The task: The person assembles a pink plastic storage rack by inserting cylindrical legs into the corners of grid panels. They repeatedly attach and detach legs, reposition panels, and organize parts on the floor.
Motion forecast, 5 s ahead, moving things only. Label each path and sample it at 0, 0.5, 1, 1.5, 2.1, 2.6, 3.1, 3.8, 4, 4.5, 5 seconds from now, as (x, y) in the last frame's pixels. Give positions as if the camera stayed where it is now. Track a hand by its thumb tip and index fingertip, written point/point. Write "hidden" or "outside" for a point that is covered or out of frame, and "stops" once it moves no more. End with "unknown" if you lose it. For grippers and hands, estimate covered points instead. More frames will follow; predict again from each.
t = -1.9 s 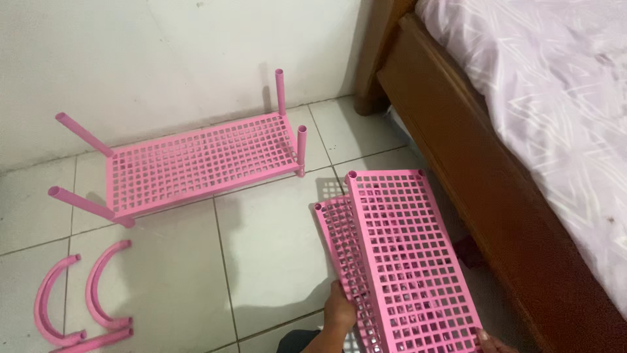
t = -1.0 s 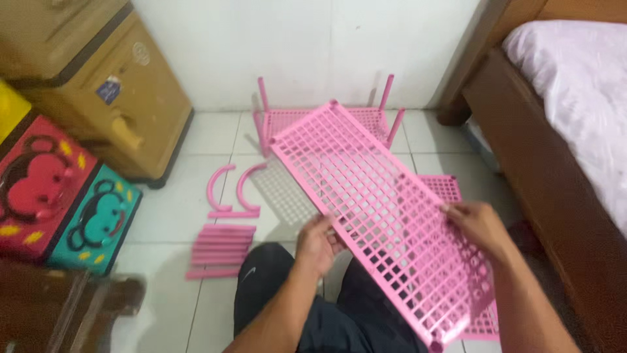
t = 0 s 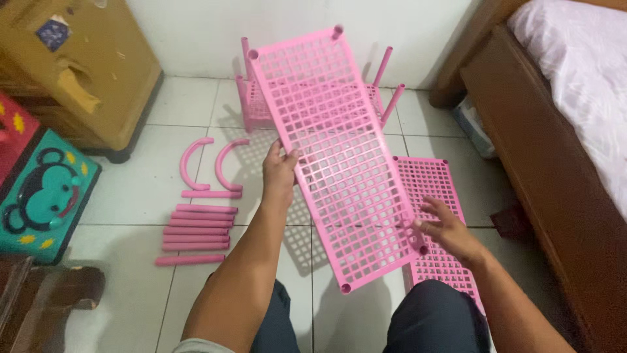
pink grid panel: (335, 157) (331, 163) outside outside outside outside outside hidden hidden hidden hidden
left hand: (296, 151)/(290, 135) (284, 175)/(274, 155) outside outside outside outside outside (331, 88)/(319, 86) (321, 72)/(311, 68) (306, 89)/(302, 80) (343, 106)/(340, 99)
right hand: (417, 222)/(424, 200) (423, 235)/(428, 223) outside outside outside outside outside (493, 75)/(479, 77) (462, 70)/(456, 67) (426, 89)/(426, 84) (423, 114)/(425, 109)

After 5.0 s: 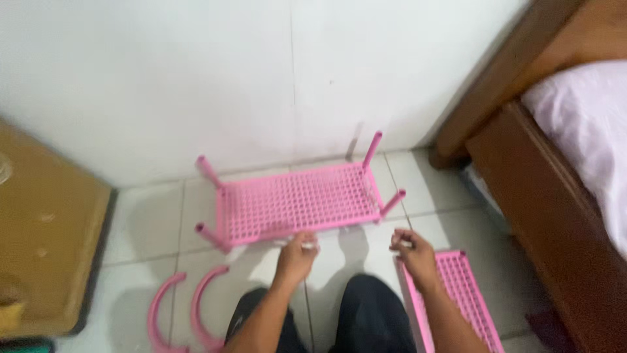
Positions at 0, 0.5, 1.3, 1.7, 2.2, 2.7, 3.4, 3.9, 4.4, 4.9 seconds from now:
pink plastic tube: (392, 204) (396, 205) (397, 200) (398, 200) (397, 201) (398, 195) (391, 195) (398, 170) (357, 198) (233, 295)
left hand: (317, 246)/(313, 235) (367, 222)/(371, 196) (367, 213)/(375, 198) (367, 213)/(375, 198) (365, 212)/(373, 198) (367, 212)/(373, 195) (368, 212)/(377, 199) (368, 215)/(378, 200) (357, 225)/(356, 214) (216, 324)/(208, 318)
right hand: (395, 242)/(397, 230) (388, 201)/(394, 194) (382, 191)/(384, 200) (383, 188)/(387, 199) (382, 186)/(385, 197) (382, 185)/(386, 196) (382, 182)/(384, 194) (387, 164)/(390, 172) (358, 189)/(352, 184) (250, 278)/(248, 266)

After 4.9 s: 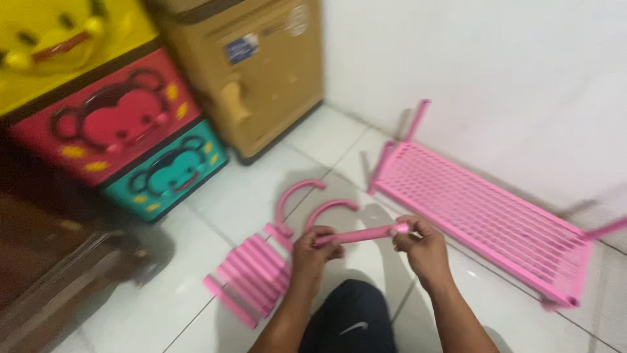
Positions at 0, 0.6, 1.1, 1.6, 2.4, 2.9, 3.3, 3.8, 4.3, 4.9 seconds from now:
pink plastic tube: (361, 235) (229, 298) hidden hidden hidden hidden hidden hidden hidden hidden
pink plastic tube: (605, 229) (605, 229) (605, 229) (605, 229) (622, 236) (626, 236) outside outside outside (424, 138)
left hand: (336, 242)/(333, 232) (206, 310)/(203, 310) (285, 249)/(276, 240) (542, 261)/(542, 236) (605, 278)/(594, 239) (600, 280)/(587, 234) (596, 275)/(593, 231) (609, 281)/(590, 234) (579, 216)/(588, 213) (370, 142)/(375, 142)
right hand: (390, 232)/(394, 222) (236, 335)/(240, 314) (368, 243)/(373, 229) (612, 269)/outside (621, 211)/(613, 225) (626, 213)/(618, 223) outside/(618, 223) outside outside/(626, 170) (461, 126)/(463, 118)

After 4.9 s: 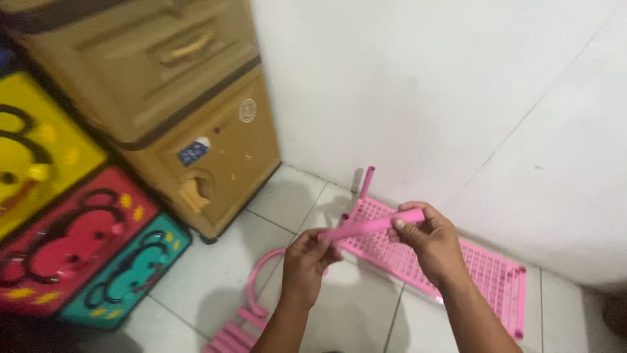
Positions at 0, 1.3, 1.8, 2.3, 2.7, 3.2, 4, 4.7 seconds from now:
pink plastic tube: (372, 227) outside outside outside stops
left hand: (326, 238)/(330, 235) outside outside outside outside (331, 273)/(320, 259) (341, 237)/(337, 234) (332, 236)/(339, 237)
right hand: (400, 221)/(401, 210) outside outside outside (350, 242)/(349, 228) (367, 237)/(366, 226) (331, 213)/(337, 224) (337, 213)/(338, 223)

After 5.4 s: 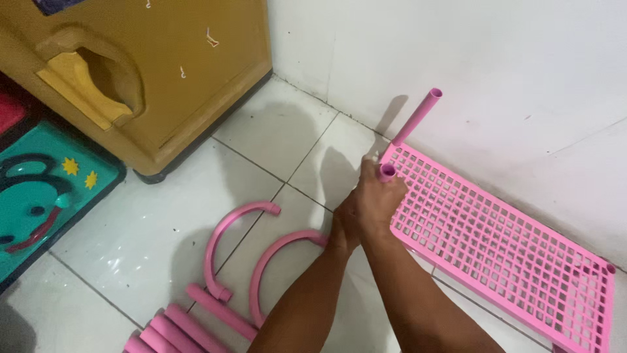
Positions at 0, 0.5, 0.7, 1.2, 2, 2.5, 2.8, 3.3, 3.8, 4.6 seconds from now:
pink plastic tube: (379, 182) (398, 169) (382, 218) (218, 343) outside outside stops
pink plastic tube: (416, 117) (416, 117) (416, 117) (416, 117) (416, 117) (416, 117) (416, 117) (416, 117) (416, 117) (430, 110)
left hand: (366, 197)/(368, 186) (376, 205)/(367, 179) (349, 211)/(355, 200) outside outside outside outside (406, 236)/(396, 190) (423, 191)/(409, 154) (417, 187)/(406, 152)
right hand: (370, 156)/(367, 176) (394, 156)/(391, 138) (381, 212)/(378, 193) (211, 336)/(213, 318) outside outside outside (478, 215)/(467, 205) (428, 164)/(441, 146) (431, 76)/(426, 90)

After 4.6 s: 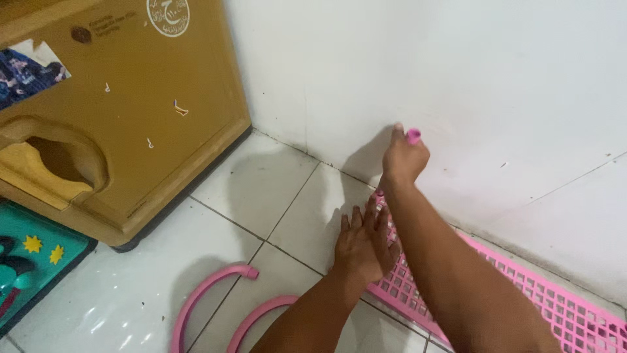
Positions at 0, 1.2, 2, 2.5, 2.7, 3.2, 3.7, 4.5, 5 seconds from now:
pink grid panel with short feet: (500, 299) (500, 299) (500, 299) (500, 299) (500, 299) (490, 297) (523, 288) (521, 282) (538, 289)
pink plastic tube: (400, 160) outside outside hidden hidden hidden hidden hidden hidden
left hand: (395, 241)/(381, 203) outside outside outside (370, 321)/(356, 293) (371, 281)/(357, 262) (381, 232)/(375, 229) (386, 213)/(384, 230) (400, 213)/(395, 227)
right hand: (397, 126)/(393, 141) outside outside outside outside outside outside outside outside

